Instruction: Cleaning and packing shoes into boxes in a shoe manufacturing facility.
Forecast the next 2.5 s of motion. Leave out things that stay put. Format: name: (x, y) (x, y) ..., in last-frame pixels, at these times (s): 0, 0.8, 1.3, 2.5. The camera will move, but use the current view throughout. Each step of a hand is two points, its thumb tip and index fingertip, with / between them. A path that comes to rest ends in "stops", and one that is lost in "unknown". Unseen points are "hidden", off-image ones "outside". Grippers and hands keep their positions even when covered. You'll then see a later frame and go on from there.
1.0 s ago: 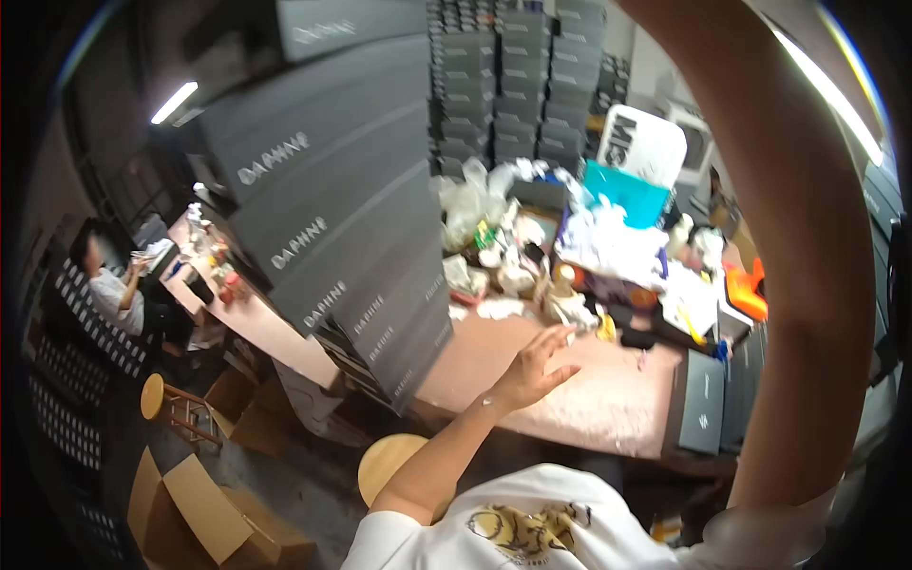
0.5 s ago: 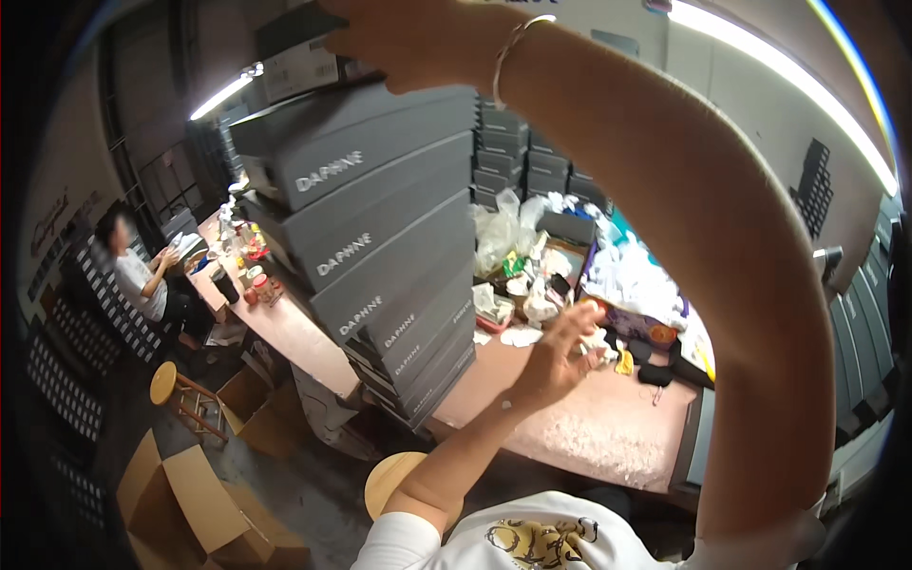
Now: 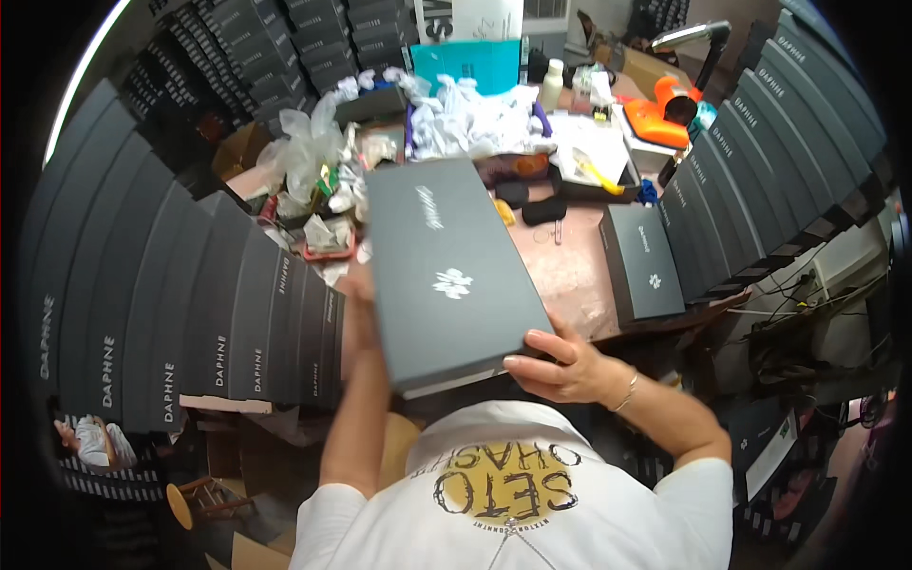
gray shoebox lid: (450, 271) (433, 323) (406, 341) (406, 341)
gray shoebox base: (456, 376) (511, 313) stops
shoe in white wrapping bag: hidden (510, 308) (510, 309) (428, 317)
left hand: (348, 282)/(384, 261) (397, 323)/(390, 305) (509, 344)/(509, 326) (396, 314)/(422, 298)
right hand: (521, 373)/(505, 374) (453, 398)/(444, 368) (528, 302)/(521, 280) (510, 319)/(507, 320)

